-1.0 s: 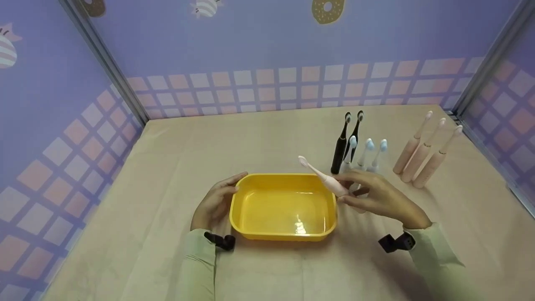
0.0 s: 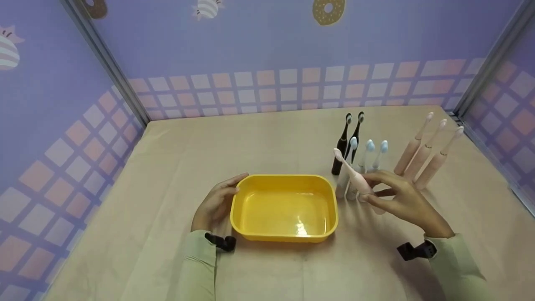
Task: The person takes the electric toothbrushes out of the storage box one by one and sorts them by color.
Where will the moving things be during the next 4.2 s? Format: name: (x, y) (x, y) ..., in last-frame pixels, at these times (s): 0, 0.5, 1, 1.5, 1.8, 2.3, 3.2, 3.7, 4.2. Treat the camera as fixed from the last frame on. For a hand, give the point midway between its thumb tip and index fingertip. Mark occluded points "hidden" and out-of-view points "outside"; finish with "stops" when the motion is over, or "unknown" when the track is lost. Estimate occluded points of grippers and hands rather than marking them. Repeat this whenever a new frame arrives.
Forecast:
pink electric toothbrush: (359, 182) (378, 180) (399, 174) (419, 168) (426, 168) (436, 168) (445, 170) stops
right hand: (358, 187) (375, 183) (394, 177) (413, 170) (419, 169) (429, 169) (437, 171) stops

